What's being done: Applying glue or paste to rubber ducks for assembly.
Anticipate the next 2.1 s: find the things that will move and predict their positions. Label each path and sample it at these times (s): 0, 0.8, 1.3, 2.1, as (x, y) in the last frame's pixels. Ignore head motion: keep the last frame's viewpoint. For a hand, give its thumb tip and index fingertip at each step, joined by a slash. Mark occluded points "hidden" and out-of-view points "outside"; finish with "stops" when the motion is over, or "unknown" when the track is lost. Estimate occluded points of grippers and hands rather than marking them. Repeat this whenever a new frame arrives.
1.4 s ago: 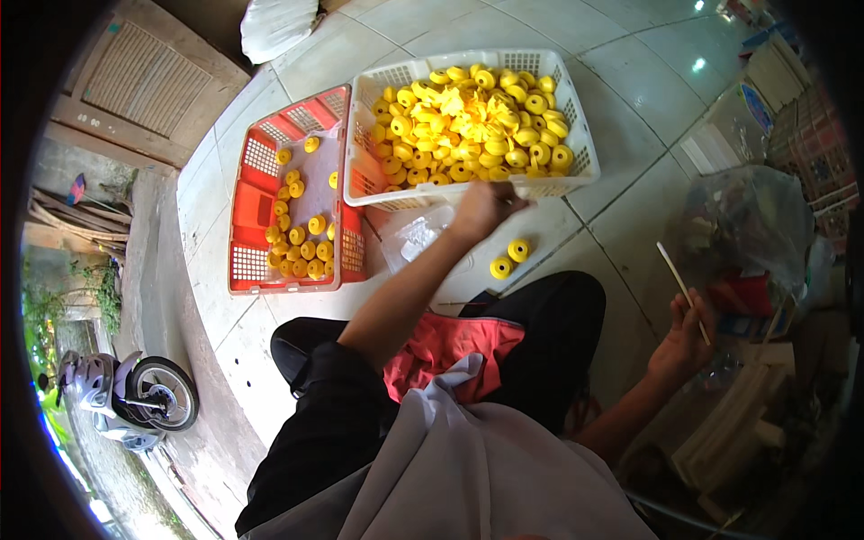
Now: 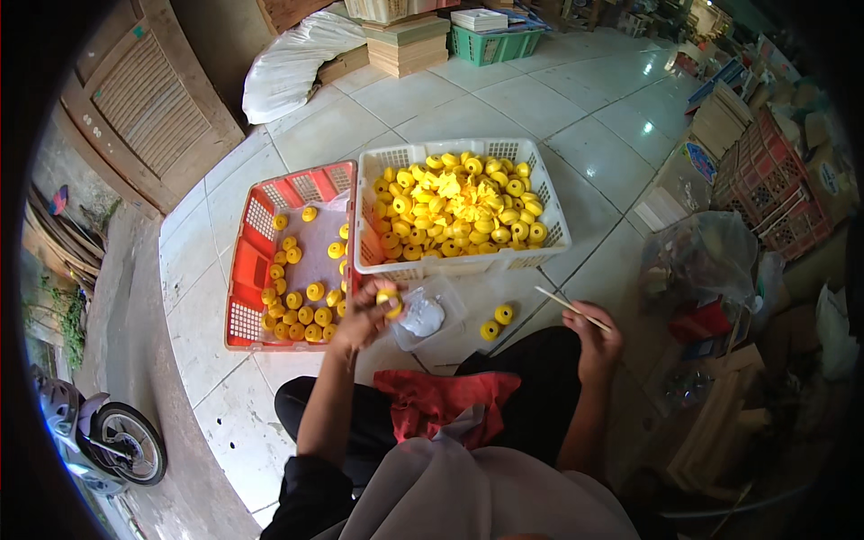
thin wooden glue stick: (574, 308) (425, 304) (431, 305) (428, 313)
round yellow duck part: (389, 302) (396, 343) (394, 337) (392, 326)
left hand: (393, 294)/(395, 289) (396, 332)/(400, 333) (389, 330)/(392, 322) (379, 326)/(395, 318)
right hand: (583, 313)/(580, 304) (428, 305)/(423, 300) (434, 303)/(429, 299) (436, 307)/(435, 302)

